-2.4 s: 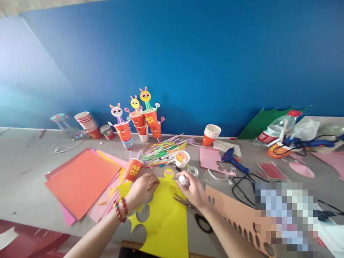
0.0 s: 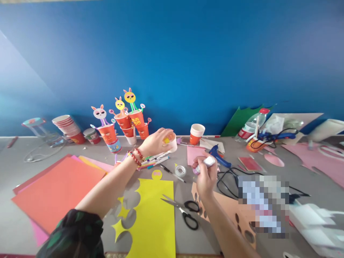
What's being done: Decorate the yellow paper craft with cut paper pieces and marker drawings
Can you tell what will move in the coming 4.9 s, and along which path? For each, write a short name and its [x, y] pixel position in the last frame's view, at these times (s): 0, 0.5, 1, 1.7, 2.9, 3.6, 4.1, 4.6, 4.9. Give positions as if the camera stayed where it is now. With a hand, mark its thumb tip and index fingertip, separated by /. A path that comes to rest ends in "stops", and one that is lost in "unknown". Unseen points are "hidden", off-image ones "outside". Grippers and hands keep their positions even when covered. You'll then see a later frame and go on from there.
purple glue stick: [206, 164] [203, 165] [200, 164] [169, 184] [195, 163] [198, 171] stops
purple glue stick cap: [179, 140] hidden hidden [162, 177] [198, 156] [200, 167] stops
small white cup of paper pieces: [169, 143] [171, 160] stops
left hand: [171, 147]/[174, 134] [175, 161]/[177, 143] [187, 140]/[186, 136] [163, 178]/[168, 173] [145, 187]/[150, 177] [145, 225]/[153, 207] [147, 184]/[151, 182] [157, 176]/[157, 173] [157, 176]/[157, 171]
right hand: [200, 160]/[203, 155] [197, 160]/[200, 154] [192, 162]/[194, 157] [168, 190]/[170, 164] [189, 164]/[191, 165] [191, 175]/[198, 169] [177, 184]/[177, 181] [185, 185]/[182, 185] [184, 188]/[182, 187]

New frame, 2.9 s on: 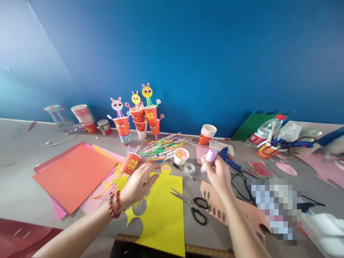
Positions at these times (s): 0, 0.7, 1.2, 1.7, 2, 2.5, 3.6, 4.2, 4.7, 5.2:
purple glue stick: [208, 161] [208, 170] stops
purple glue stick cap: [212, 154] [212, 166] stops
yellow paper circle with pink eyes: [166, 170] [166, 170] [166, 170] [167, 170] [167, 170] [165, 174] [163, 194] stops
black-handled scissors: [190, 203] [190, 203] [190, 203] [190, 203] [190, 203] [190, 203] [195, 195] stops
thin black pen: [183, 171] [183, 171] [183, 171] [183, 171] [183, 171] [183, 177] [186, 191] [188, 219] [182, 198] [170, 168]
left hand: [158, 179]/[163, 170] [155, 215]/[163, 199] [158, 177]/[161, 176] [166, 171]/[166, 168] [166, 171]/[167, 166] [165, 176]/[165, 170] [161, 198]/[164, 189] [167, 215]/[166, 218] [166, 194]/[162, 198] [160, 163]/[159, 162]
right hand: [202, 161]/[203, 163] [201, 173]/[208, 169] [186, 181]/[186, 178] [194, 182]/[191, 182] [192, 185]/[191, 184] [192, 187]/[188, 182] [206, 192]/[201, 193] [180, 209]/[177, 216] [175, 203]/[172, 198] [171, 207]/[170, 214]

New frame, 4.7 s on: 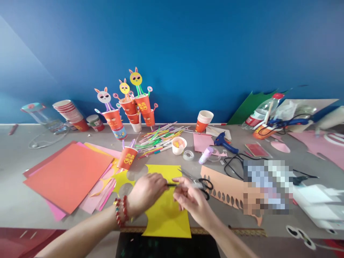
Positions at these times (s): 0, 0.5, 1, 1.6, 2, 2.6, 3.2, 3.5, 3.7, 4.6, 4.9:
thin black pen: [183, 186] [168, 158] stops
white marker with black tip: hidden hidden hidden hidden hidden [159, 144] [141, 146] [189, 201] [188, 205] [190, 200] [211, 187]
left hand: [166, 184]/[163, 187] [158, 154]/[157, 153] [158, 151]/[156, 152] [158, 152]/[156, 152] [156, 153]/[156, 153] [159, 146]/[158, 147] [139, 148]/[141, 149] [161, 200]/[165, 200] [169, 214]/[167, 217] [174, 213]/[171, 217] [163, 208]/[157, 229]
right hand: [176, 191]/[172, 186] [172, 196]/[172, 201] [173, 200]/[174, 206] [172, 199]/[174, 205] [173, 200]/[174, 205] [173, 200]/[174, 206] [174, 199]/[175, 207] [174, 204]/[170, 199] [171, 204]/[171, 213] [174, 196]/[175, 210] [202, 181]/[204, 198]

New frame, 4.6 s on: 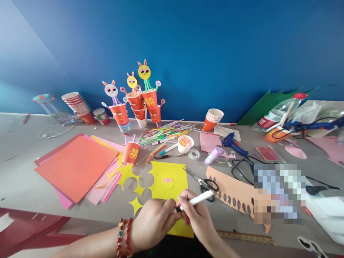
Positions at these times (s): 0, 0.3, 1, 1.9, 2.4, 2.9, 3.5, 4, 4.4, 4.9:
white marker with black tip: [196, 201] [219, 190] [181, 175] [180, 179] [180, 179] [179, 179] [179, 179] [180, 178] stops
left hand: [178, 212]/[174, 216] [167, 206]/[160, 227] [162, 196]/[168, 186] stops
right hand: [179, 196]/[179, 209] [210, 183]/[211, 200] [173, 177]/[174, 180] [171, 178]/[173, 184] [171, 178]/[172, 184] [170, 178]/[172, 183] [170, 178]/[172, 183] [171, 177]/[174, 182] stops

